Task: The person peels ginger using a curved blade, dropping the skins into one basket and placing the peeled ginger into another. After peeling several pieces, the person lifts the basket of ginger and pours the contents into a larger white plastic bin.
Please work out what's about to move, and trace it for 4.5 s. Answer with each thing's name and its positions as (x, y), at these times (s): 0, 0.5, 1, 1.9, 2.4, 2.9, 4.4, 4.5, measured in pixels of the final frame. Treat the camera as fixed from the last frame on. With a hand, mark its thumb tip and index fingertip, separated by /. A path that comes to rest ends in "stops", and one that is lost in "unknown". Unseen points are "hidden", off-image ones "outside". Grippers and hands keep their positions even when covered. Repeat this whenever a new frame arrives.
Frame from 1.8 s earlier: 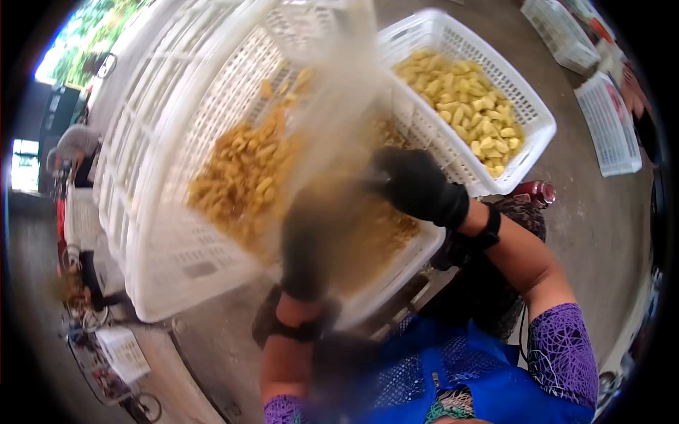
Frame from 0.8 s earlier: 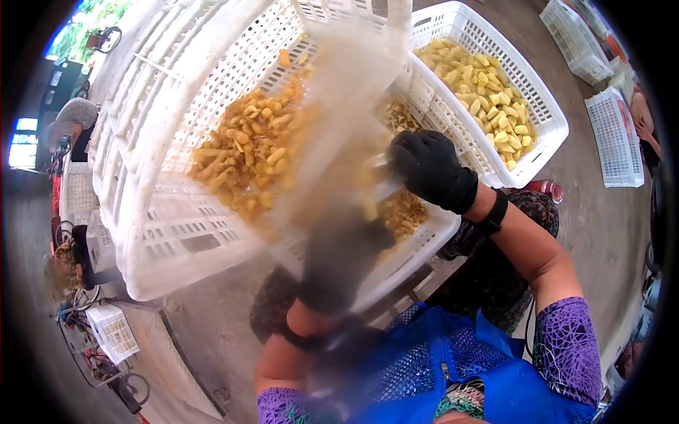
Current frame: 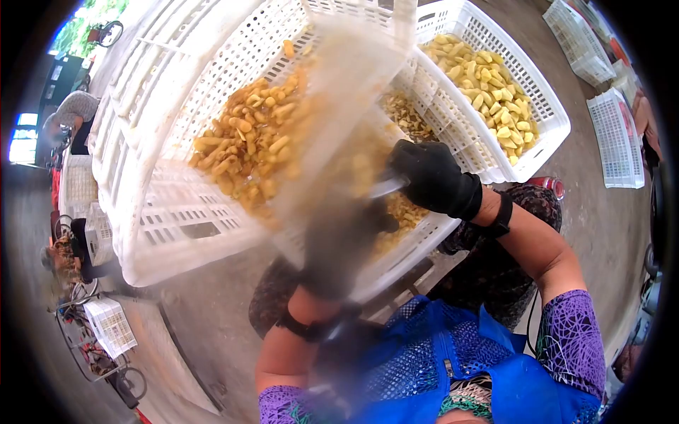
curved peeling knife: (387, 187) (391, 180) (394, 178) (392, 160) (395, 179) (400, 178) (380, 194) (383, 199)
piece of ginger: (361, 180) (368, 175) (364, 184) (374, 193) (371, 172) (379, 173) (343, 163) (350, 163)
left hand: (382, 214)/(375, 212) (391, 222)/(380, 218) (376, 216)/(372, 194) (392, 235)/(383, 224) (393, 204)/(390, 200) (385, 215)/(391, 209) (359, 167)/(370, 162) (374, 178)/(377, 174)
right hand: (399, 171)/(398, 168) (409, 160)/(403, 153) (392, 189)/(396, 176) (413, 155)/(411, 150) (407, 163)/(409, 159) (415, 161)/(413, 155) (408, 225)/(406, 222) (406, 228)/(410, 226)

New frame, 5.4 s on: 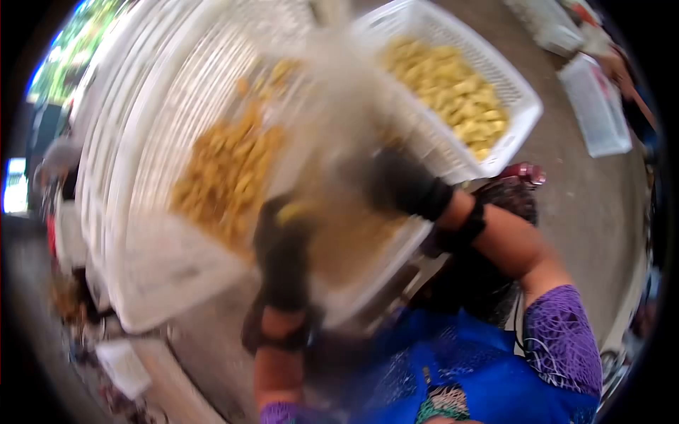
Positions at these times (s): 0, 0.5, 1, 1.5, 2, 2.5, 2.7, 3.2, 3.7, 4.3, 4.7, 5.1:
curved peeling knife: (355, 172) (353, 136) (355, 134) (350, 127) (343, 141) (348, 138) (349, 141) (348, 149) (356, 143) (376, 111) (359, 151) (369, 125)
piece of ginger: (297, 212) (312, 205) (332, 207) (333, 204) (336, 212) (334, 210) (332, 214) (348, 218) (326, 216) (334, 215) (338, 219) (333, 213)
left hand: (300, 217)/(295, 197) (326, 214)/(321, 194) (334, 219)/(335, 213) (328, 225)/(329, 211) (329, 227)/(328, 208) (340, 229)/(333, 213) (346, 225)/(340, 213) (343, 230)/(344, 225) (340, 239)/(331, 221) (340, 236)/(341, 240) (342, 235)/(343, 236) (336, 232)/(336, 222)
right hand: (351, 179)/(343, 179) (339, 190)/(340, 187) (338, 178)/(334, 173) (331, 170)/(330, 161) (327, 169)/(329, 170) (333, 189)/(334, 183) (335, 194)/(329, 178) (334, 203)/(329, 185) (344, 175)/(338, 160) (353, 133)/(350, 138) (344, 187)/(337, 174) (350, 154)/(349, 151)

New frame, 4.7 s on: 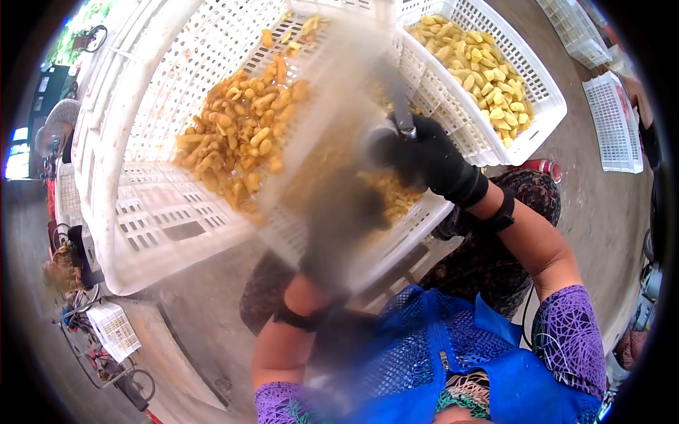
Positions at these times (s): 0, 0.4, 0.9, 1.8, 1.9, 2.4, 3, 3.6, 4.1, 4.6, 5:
curved peeling knife: (401, 108) (417, 83) (405, 106) (391, 182) (379, 259) (376, 286) (385, 221) (383, 279) (375, 258) (385, 264) (376, 278)
piece of ginger: (371, 178) (364, 172) (366, 175) (324, 259) (338, 290) (348, 288) (362, 304) (359, 286) (359, 290) (356, 298) (353, 297)
left hand: (374, 196)/(374, 199) (366, 193)/(366, 182) (373, 194)/(374, 189) (351, 297)/(349, 277) (366, 315)/(360, 307) (364, 313)/(379, 302) (370, 317)/(373, 313) (367, 315)/(366, 306) (375, 324)/(374, 320) (375, 317)/(372, 304) (379, 317)/(377, 302)
right hand: (381, 144)/(374, 130) (393, 109)/(390, 107) (382, 144)/(379, 130) (384, 212)/(389, 196) (379, 262)/(385, 255) (396, 279)/(390, 272) (403, 220)/(401, 216) (388, 278)/(387, 271) (393, 245)/(394, 242) (383, 268)/(393, 257) (393, 270)/(393, 265)

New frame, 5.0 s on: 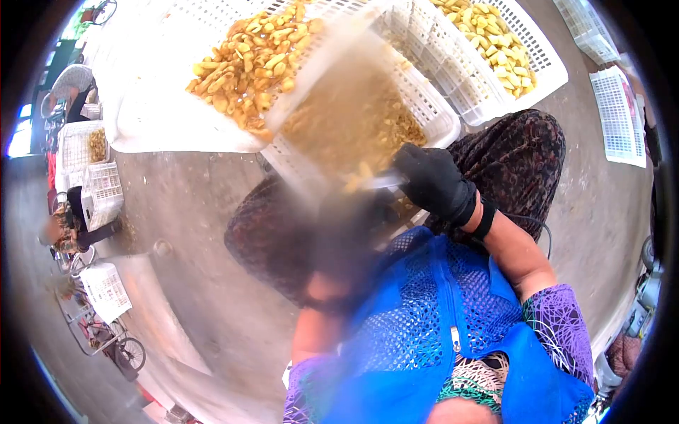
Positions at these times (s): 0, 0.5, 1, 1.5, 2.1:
curved peeling knife: (382, 182) (380, 153) (382, 183) (402, 152) (431, 115)
piece of ginger: (359, 178) (371, 185) (359, 182) (370, 183) (391, 184)
left hand: (386, 208)/(385, 183) (387, 212)/(384, 193) (384, 209)/(382, 194) (381, 204)/(379, 184) (397, 196)/(383, 172)
right hand: (400, 176)/(400, 168) (407, 149)/(407, 143) (401, 170)/(402, 167) (405, 150)/(412, 145) (404, 143)/(398, 141)

